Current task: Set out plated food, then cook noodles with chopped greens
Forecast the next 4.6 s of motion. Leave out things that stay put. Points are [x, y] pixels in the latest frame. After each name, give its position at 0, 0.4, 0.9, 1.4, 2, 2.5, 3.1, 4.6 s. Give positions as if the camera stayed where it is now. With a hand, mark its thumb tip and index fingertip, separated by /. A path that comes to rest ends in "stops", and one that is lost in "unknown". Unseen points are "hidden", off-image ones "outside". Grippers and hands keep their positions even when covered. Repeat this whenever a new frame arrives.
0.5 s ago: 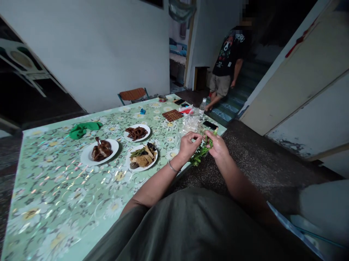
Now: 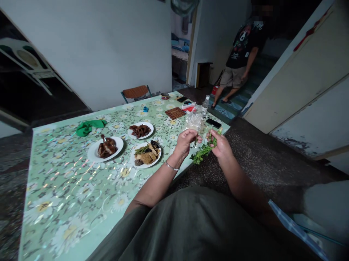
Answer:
bunch of leafy cilantro: [205, 149] [207, 149] [210, 152] [214, 151] [213, 150] [210, 148] [207, 147] [209, 141]
left hand: [198, 132]/[197, 134] [196, 131]/[194, 134] [205, 140]/[201, 140] [208, 137]/[206, 139] [201, 132]/[200, 135] [205, 134]/[202, 136] [199, 138]/[198, 141] [213, 144]/[212, 139]
right hand: [210, 129]/[210, 132] [211, 131]/[212, 132] [208, 137]/[207, 135] [209, 136]/[211, 138] [210, 133]/[211, 135] [207, 132]/[206, 131] [201, 136]/[200, 137] [223, 134]/[205, 132]

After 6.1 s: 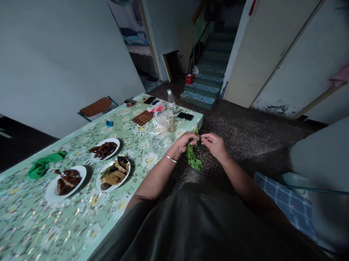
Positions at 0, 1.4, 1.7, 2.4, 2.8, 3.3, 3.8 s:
bunch of leafy cilantro: [192, 153] [218, 103] [227, 100] [252, 87] [258, 79] [278, 75] [289, 77]
left hand: [198, 138]/[197, 140] [226, 96]/[224, 98] [233, 96]/[232, 95] [259, 81]/[255, 84] [264, 73]/[261, 76] [284, 69]/[282, 73] [294, 71]/[291, 76]
right hand: [201, 139]/[200, 138] [232, 99]/[232, 101] unknown

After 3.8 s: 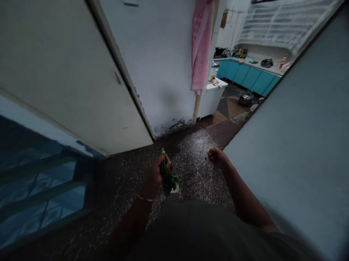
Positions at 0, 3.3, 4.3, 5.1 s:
bunch of leafy cilantro: [167, 175] [267, 67] [282, 66] [281, 65]
left hand: [164, 155]/[167, 161] [269, 64]/[266, 68] [284, 64]/[284, 65] [283, 61]/[281, 63]
right hand: [210, 150]/[212, 152] [271, 87]/[271, 88] [285, 63]/[283, 65] [286, 61]/[283, 64]

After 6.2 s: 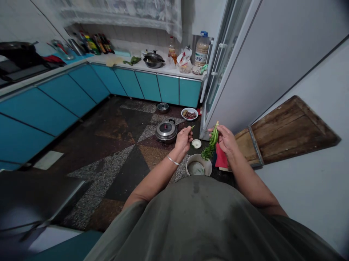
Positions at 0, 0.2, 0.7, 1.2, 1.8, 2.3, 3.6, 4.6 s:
bunch of leafy cilantro: [212, 143] [204, 145] [205, 152] [206, 152] [210, 148] [206, 150] [204, 157] [204, 149]
left hand: [195, 127]/[192, 130] [209, 138]/[206, 133] [211, 138]/[207, 138] [213, 140]/[207, 139] [218, 138]/[212, 137] [210, 137]/[209, 139] [207, 140]/[201, 144] [208, 138]/[205, 143]
right hand: [215, 126]/[215, 128] [209, 133]/[210, 133] [212, 137]/[209, 135] [217, 142]/[219, 144] [215, 136]/[211, 136] [212, 136]/[212, 138] [213, 140]/[218, 145] [210, 140]/[210, 141]

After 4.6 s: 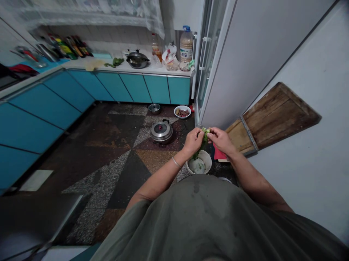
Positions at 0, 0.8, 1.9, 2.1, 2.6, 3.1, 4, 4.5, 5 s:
bunch of leafy cilantro: [201, 143] [202, 144] [207, 147] [204, 148] [200, 148] [201, 147] [204, 145] [200, 145] [210, 134]
left hand: [204, 132]/[202, 137] [206, 132]/[206, 134] [209, 129]/[205, 134] [209, 130]/[205, 135] [203, 131]/[199, 134] [211, 131]/[206, 136] [212, 138]/[208, 141] [206, 127]/[206, 133] [215, 134]/[215, 128]
right hand: [206, 134]/[206, 134] [208, 131]/[207, 133] [210, 126]/[211, 131] [209, 128]/[209, 132] [210, 132]/[214, 134] [209, 129]/[209, 127] [211, 130]/[212, 132] [209, 138]/[209, 136] [216, 120]/[211, 126]

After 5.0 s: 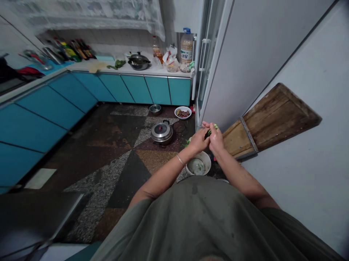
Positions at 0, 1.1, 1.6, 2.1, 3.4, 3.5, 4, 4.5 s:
bunch of leafy cilantro: [206, 135] [198, 132] [205, 136] hidden [203, 131] [203, 131] [196, 132] [170, 143]
left hand: [211, 135]/[211, 130] [191, 122]/[197, 119] [191, 131]/[204, 143] [196, 133]/[196, 132] [200, 109]/[206, 114] [200, 110]/[205, 114] [190, 115]/[194, 118] [159, 128]/[162, 131]
right hand: [211, 121]/[207, 127] [195, 131]/[197, 135] [223, 108]/[226, 113] unknown

